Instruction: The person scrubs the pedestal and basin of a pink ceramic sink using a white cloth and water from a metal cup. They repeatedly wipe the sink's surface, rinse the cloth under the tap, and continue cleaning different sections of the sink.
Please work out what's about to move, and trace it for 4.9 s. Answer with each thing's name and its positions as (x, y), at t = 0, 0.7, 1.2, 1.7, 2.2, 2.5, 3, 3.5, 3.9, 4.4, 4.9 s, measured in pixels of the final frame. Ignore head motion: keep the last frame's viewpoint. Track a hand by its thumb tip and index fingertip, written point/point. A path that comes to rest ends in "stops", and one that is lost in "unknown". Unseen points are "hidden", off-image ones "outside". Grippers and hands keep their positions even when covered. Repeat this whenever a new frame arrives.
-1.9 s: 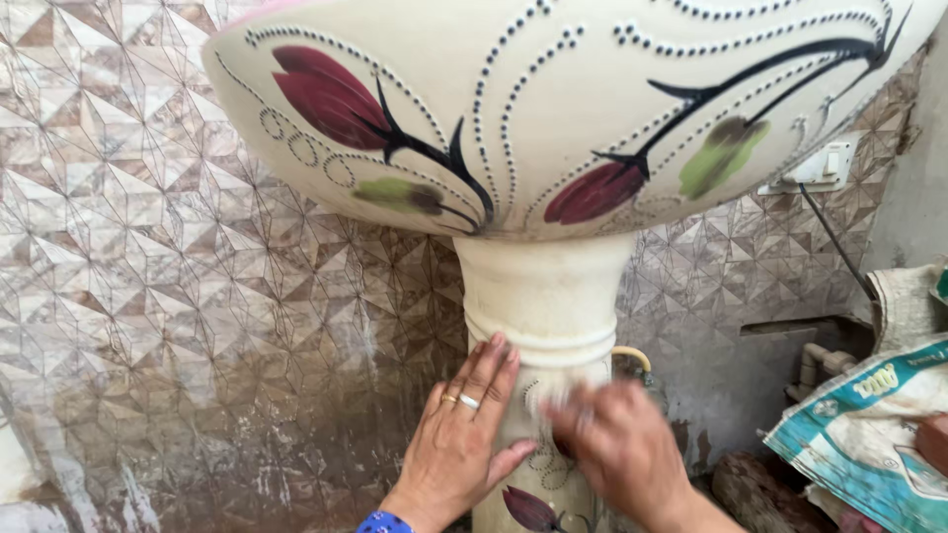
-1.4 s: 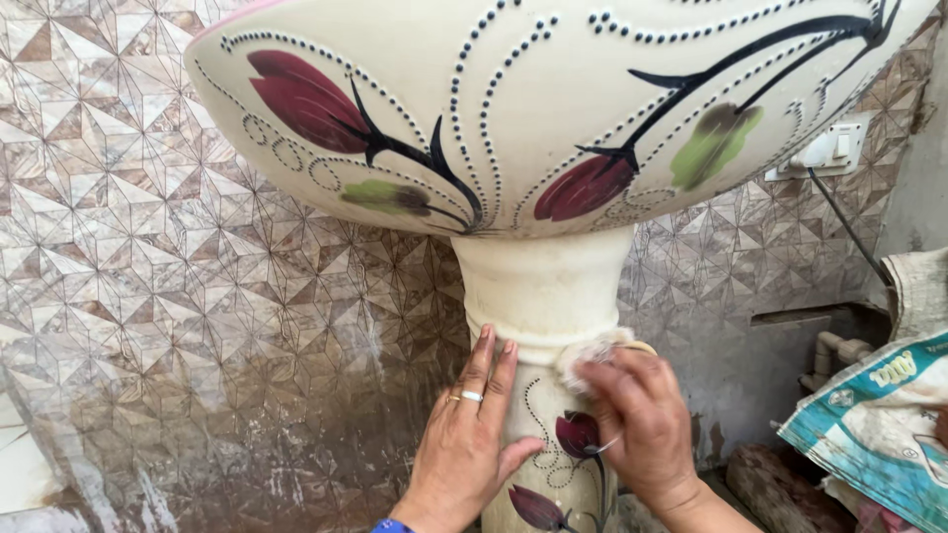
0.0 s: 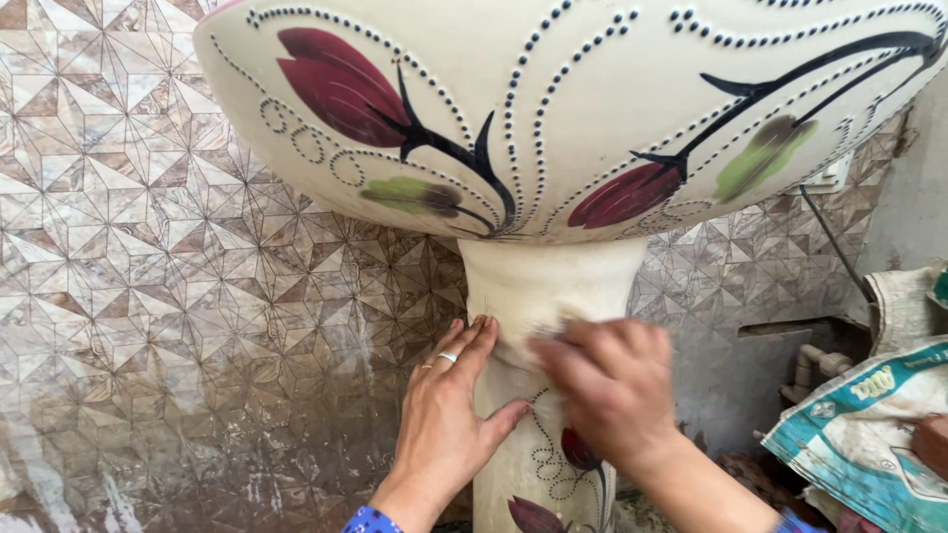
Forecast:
small white cloth: (551, 330) (503, 307) (505, 321) (517, 333) (620, 325) (623, 289) (625, 302) (540, 377) (535, 373) (507, 415) (502, 422)
left hand: (522, 409)/(488, 317) (494, 410)/(480, 330) (486, 399)/(466, 323) (492, 401)/(478, 323) (519, 386)/(501, 326) (530, 389)/(496, 322) (511, 376)/(503, 322) (501, 385)/(500, 326) (492, 403)/(502, 336) (489, 420)/(500, 340) (477, 451)/(471, 403)
right hand: (548, 362)/(538, 344) (532, 352)/(503, 326) (528, 361)/(499, 335) (537, 393)/(506, 366) (606, 350)/(619, 325) (613, 309)/(637, 280) (606, 344)/(631, 301) (550, 446)/(541, 420) (559, 421)/(537, 398) (526, 485)/(515, 450) (514, 476)/(501, 450)

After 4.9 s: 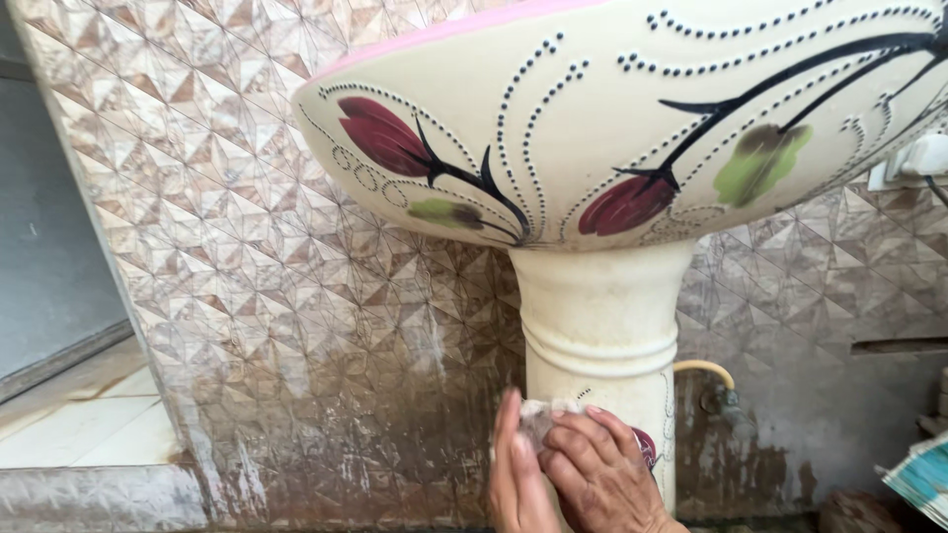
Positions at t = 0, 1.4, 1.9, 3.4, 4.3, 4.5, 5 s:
small white cloth: (541, 419) (540, 397) (543, 445) (522, 443) (511, 413) (513, 419) (514, 427)
left hand: (512, 444)/(511, 398) (555, 410)/(525, 381) (554, 457)/(523, 425) (517, 448)/(526, 437) (529, 430)/(508, 399) (515, 419)/(508, 407) (514, 427)/(508, 416)
right hand: (554, 473)/(540, 446) (579, 433)/(575, 386) (575, 428)/(573, 384) (577, 439)/(570, 403) (581, 439)/(570, 400) (582, 441)/(570, 399) (573, 442)/(562, 403)

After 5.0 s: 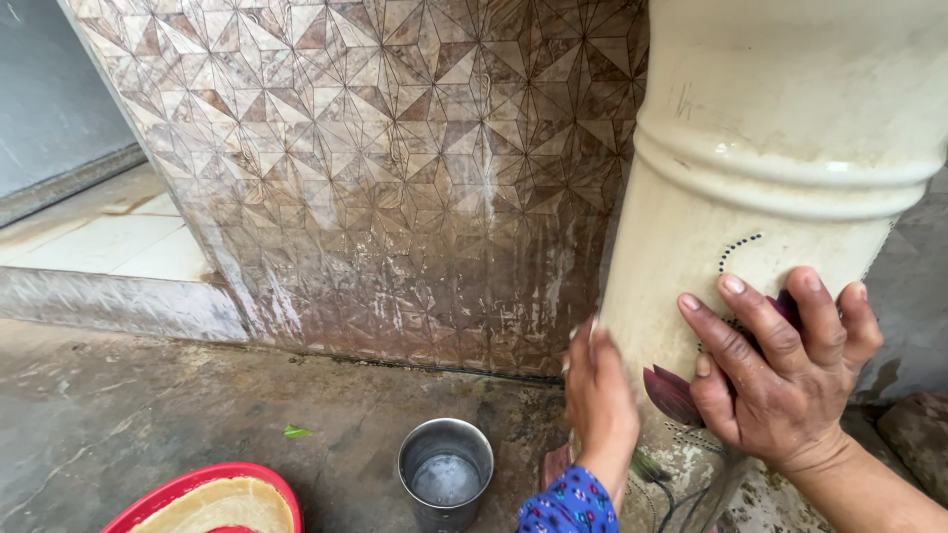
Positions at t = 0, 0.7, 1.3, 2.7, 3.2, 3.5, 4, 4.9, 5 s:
small white cloth: (595, 326) (599, 271) (601, 271) (393, 443) (426, 379) (486, 336) hidden hidden hidden
metal cup: (446, 472) (446, 472) (446, 472) (446, 465) (416, 425) (462, 496) hidden hidden hidden
left hand: (600, 327)/(586, 311) (623, 297)/(605, 268) (613, 299)/(602, 267) (375, 433)/(388, 422) (406, 358)/(425, 355) (464, 315)/(483, 311) (723, 280)/(711, 226) outside outside
right hand: (704, 362)/(690, 306) (702, 376)/(682, 312) (703, 366)/(682, 312) (449, 491)/(461, 489) (459, 417)/(485, 410) (579, 433)/(663, 452) unknown

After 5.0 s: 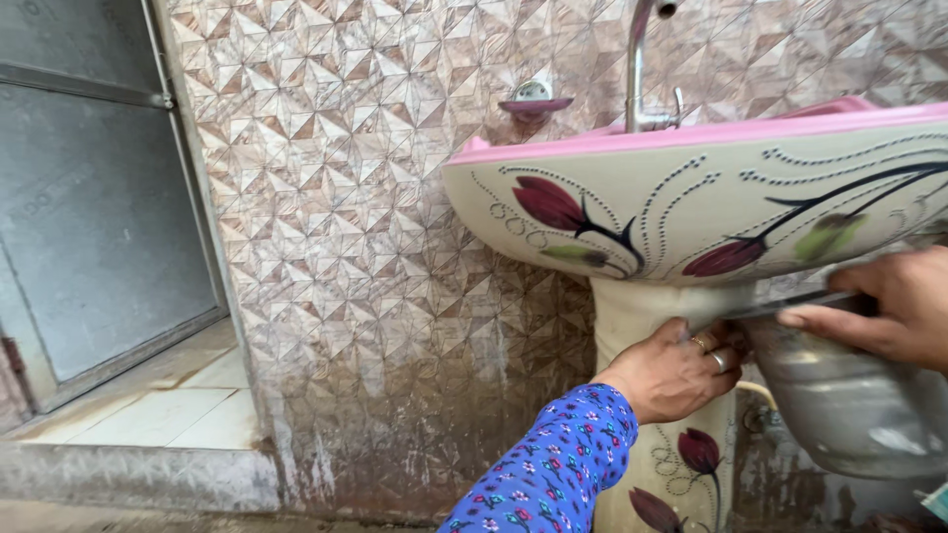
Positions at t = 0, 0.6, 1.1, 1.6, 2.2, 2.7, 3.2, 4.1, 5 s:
small white cloth: hidden (593, 367) (598, 388) (574, 413) (717, 439) (739, 478) (707, 513) (615, 476) hidden
metal cup: (841, 386) (881, 491) (808, 419) (933, 532) (877, 468) outside outside (823, 510) (615, 430)
left hand: (708, 386)/(729, 373) (596, 404)/(609, 368) (593, 376)/(586, 352) (601, 449)/(598, 433) (702, 499)/(712, 495) (717, 529)/(709, 526) outside (587, 510)/(603, 505) (565, 498)/(577, 480)
right hand: (803, 332)/(842, 318) (844, 452)/(904, 456) (769, 355)/(820, 360) (885, 506)/(918, 484) (835, 460)/(859, 427) outside/(859, 499) outside/(877, 519) (788, 502)/(813, 474) (673, 372)/(670, 389)

